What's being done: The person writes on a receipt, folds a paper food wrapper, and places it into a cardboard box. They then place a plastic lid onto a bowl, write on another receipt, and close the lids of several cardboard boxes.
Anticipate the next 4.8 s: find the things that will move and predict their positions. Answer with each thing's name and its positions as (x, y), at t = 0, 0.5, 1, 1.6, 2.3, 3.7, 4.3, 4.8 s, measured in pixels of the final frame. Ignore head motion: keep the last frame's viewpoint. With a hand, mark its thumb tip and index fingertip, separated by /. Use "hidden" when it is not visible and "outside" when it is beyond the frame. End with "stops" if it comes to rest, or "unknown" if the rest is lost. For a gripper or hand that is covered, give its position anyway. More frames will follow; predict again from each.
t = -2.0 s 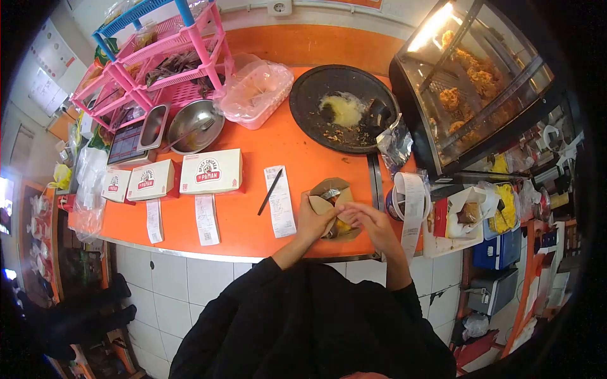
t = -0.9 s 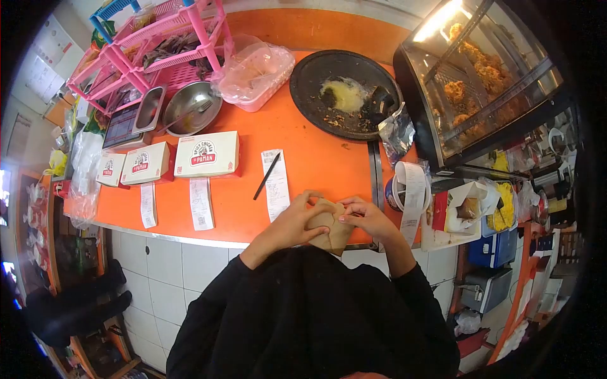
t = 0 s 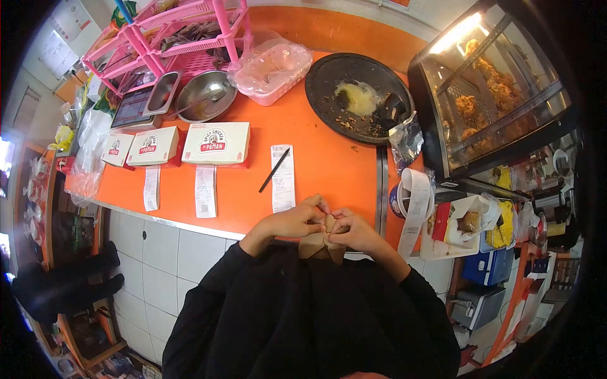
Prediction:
brown paper food box: (322, 239) (321, 239) (320, 240) (319, 241) (341, 195) stops
black pen: (274, 171) (274, 171) (274, 171) (274, 171) (270, 177) (274, 193) (284, 186) (290, 194)
short white receipt: (283, 178) (283, 178) (283, 178) (283, 178) (282, 181) (248, 176) (252, 211) (251, 212)
left hand: (323, 231)/(316, 231) (324, 230)/(316, 229) (324, 232)/(318, 231) (310, 219)/(307, 200) (276, 214)/(278, 206) (237, 217)/(244, 210) (265, 237)/(261, 224) (263, 232)/(259, 213)
right hand: (327, 240)/(331, 237) (324, 242)/(327, 238) (324, 244)/(328, 239) (323, 260)/(319, 219) (283, 165)/(279, 159) (269, 173)/(261, 158) (255, 186)/(267, 188) (266, 190)/(276, 195)

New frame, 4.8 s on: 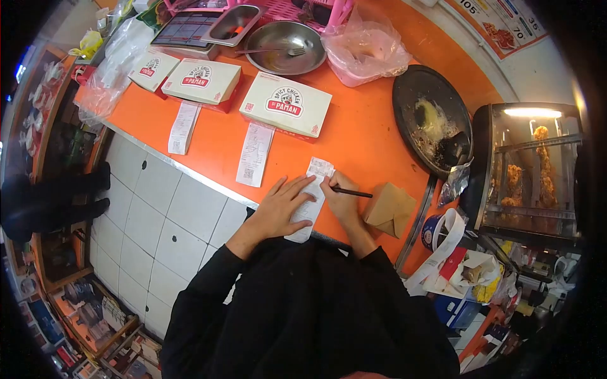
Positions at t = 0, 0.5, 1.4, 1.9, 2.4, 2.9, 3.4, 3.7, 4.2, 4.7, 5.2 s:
brown paper food box: (390, 210) (390, 210) (390, 210) (390, 210) (385, 204) (376, 156) (363, 148) stops
black pen: (348, 191) (350, 192) (355, 190) (352, 195) (392, 223) (384, 173) (433, 206) (470, 249) (370, 293) (311, 341) (394, 223)
short white receipt: (310, 201) (309, 200) (310, 200) (312, 202) (329, 178) (343, 169) (338, 184) stops
long white receipt: (446, 244) (446, 244) (446, 244) (446, 244) (446, 244) (446, 244) (446, 244) (444, 248) (410, 243) (329, 221) (351, 236)
left hand: (310, 223)/(313, 201) (309, 223)/(311, 201) (309, 226)/(311, 201) (303, 243)/(314, 203) (309, 198)/(337, 181) (334, 210)/(341, 188) (326, 224)/(330, 213) (363, 236)/(370, 230) (415, 241)/(423, 251) (353, 140)/(367, 128) (357, 231)/(374, 216)
right hand: (324, 177)/(333, 186) (327, 174)/(336, 187) (331, 172)/(338, 184) (330, 175)/(338, 183) (376, 225)/(403, 196) (367, 177)/(395, 145) (421, 185)/(430, 181) (465, 244)/(459, 249) (371, 285)/(385, 275) (304, 329)/(306, 320) (365, 224)/(388, 213)

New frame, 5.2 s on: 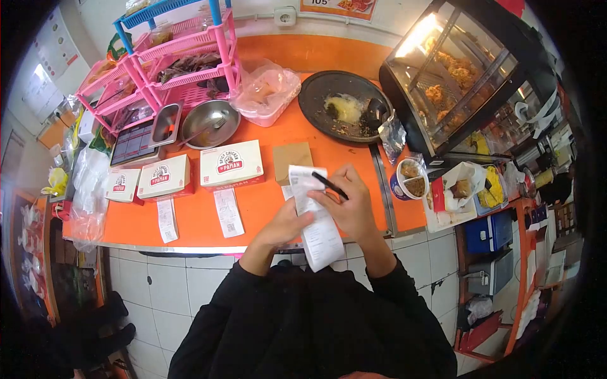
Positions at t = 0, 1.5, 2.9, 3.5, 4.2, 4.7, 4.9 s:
black pen: (330, 186) (434, 183) (364, 192) (367, 198) (373, 198) (365, 202) (368, 200)
long white receipt: (316, 218) (342, 199) stops
round paper bowl of food: (410, 180) (407, 181) (357, 161) stops
left hand: (309, 206)/(323, 195) (340, 182)/(337, 174) (350, 237)/(333, 188) unknown
right hand: (311, 199)/(323, 183) (420, 195)/(418, 192) (337, 195)/(346, 203) (343, 200)/(350, 206) (351, 200)/(358, 208) (341, 205)/(349, 211) (343, 205)/(352, 211)

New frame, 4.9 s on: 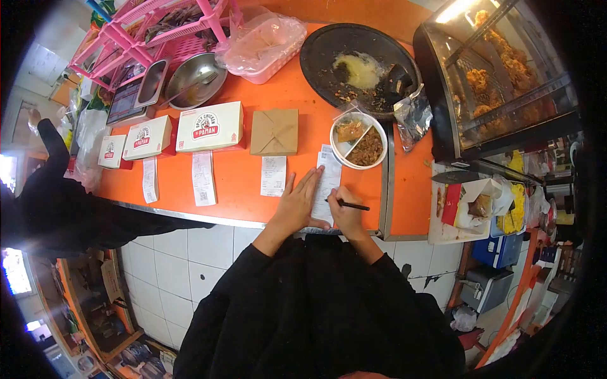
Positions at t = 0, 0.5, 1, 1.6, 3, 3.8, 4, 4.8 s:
black pen: (348, 205) (354, 204) (327, 208) (283, 208) stops
long white receipt: (326, 185) (327, 185) (323, 192) (294, 230) stops
clear round plastic lid: hidden hidden hidden hidden (113, 129) (170, 147) (183, 140) (194, 121)
clear round plastic lid: hidden hidden hidden hidden (111, 130) (167, 148) (180, 142) (191, 122)
left hand: (327, 230)/(317, 170) (329, 231)/(319, 170) (324, 228)/(318, 170) (152, 101)/(148, 87) (123, 161)/(125, 145) (192, 195)/(186, 169) (206, 195)/(199, 168) (209, 175)/(201, 151)
right hand: (329, 192)/(338, 201) (332, 192)/(339, 202) (328, 192)/(325, 175) (336, 190)/(337, 179) (128, 160)/(117, 136) (197, 193)/(181, 164) (209, 188)/(196, 159) (210, 166)/(204, 130)

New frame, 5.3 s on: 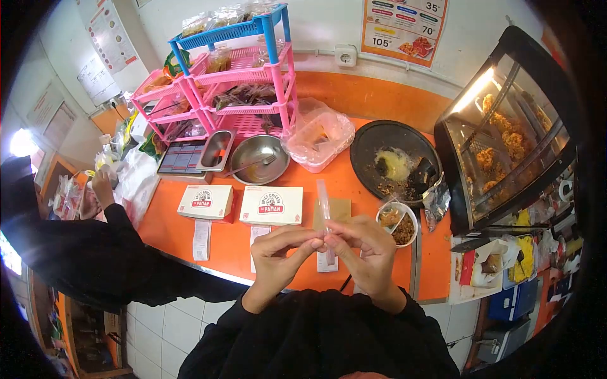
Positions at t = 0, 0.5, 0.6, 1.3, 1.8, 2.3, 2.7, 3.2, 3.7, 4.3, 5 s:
clear round plastic lid: (324, 208) (323, 212) (323, 212) (318, 213) (315, 215) (308, 223) (300, 229) (299, 228) (276, 216) (265, 211) (237, 217)
clear round plastic lid: (322, 208) (322, 211) (322, 211) (319, 211) (316, 212) (310, 221) (301, 227) (302, 225) (281, 215) (273, 212) (251, 215)
left hand: (319, 243)/(319, 231) (312, 246)/(312, 235) (312, 244)/(311, 235) (305, 246)/(304, 236) (302, 248)/(302, 237) (302, 252)/(299, 230) (297, 257)/(296, 236) (297, 255)/(295, 238) (294, 248)/(286, 240) (282, 243)/(274, 236) (261, 244)/(258, 235)
right hand: (330, 242)/(328, 224) (324, 246)/(321, 233) (324, 246)/(321, 233) (318, 248)/(314, 233) (314, 249)/(311, 234) (314, 248)/(307, 232) (312, 251)/(305, 233) (311, 252)/(306, 236) (292, 250)/(294, 236) (284, 234)/(282, 230) (259, 234)/(266, 235)

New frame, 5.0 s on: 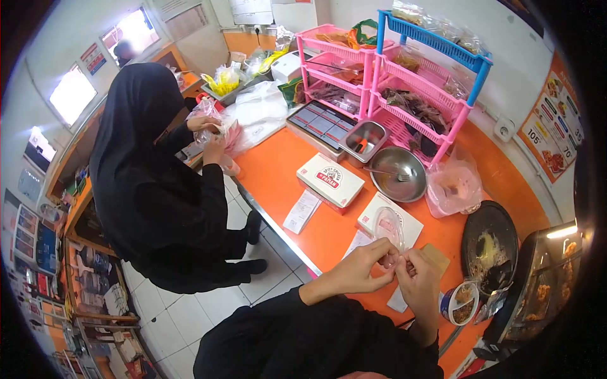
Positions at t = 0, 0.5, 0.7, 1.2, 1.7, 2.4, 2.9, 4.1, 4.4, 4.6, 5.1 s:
black pen: (406, 323) (406, 323) (406, 323) (406, 323) (406, 323) hidden hidden (419, 326) (397, 320) (412, 330) hidden
clear round plastic lid: (389, 230) (391, 232) (388, 233) (463, 219) (480, 306) (461, 301) stops
clear round plastic lid: (387, 230) (388, 232) (382, 233) (390, 229) (449, 236) stops
left hand: (396, 269)/(396, 258) (392, 260)/(391, 258) (395, 261)/(395, 261) (378, 235)/(378, 243) (462, 290)/(467, 276) (457, 299)/(455, 286) (452, 301)/(463, 288) (422, 329)/(426, 320) (400, 326)/(403, 321) (419, 337)/(425, 330) outside
right hand: (400, 259)/(403, 263) (392, 264)/(396, 265) (398, 265)/(404, 268) (460, 238)/(464, 231) (492, 310)/(491, 303) (476, 303)/(476, 301) (473, 304)/(482, 293) (461, 327)/(467, 320) (409, 328)/(414, 322) (418, 346)/(424, 340) outside/(503, 376)

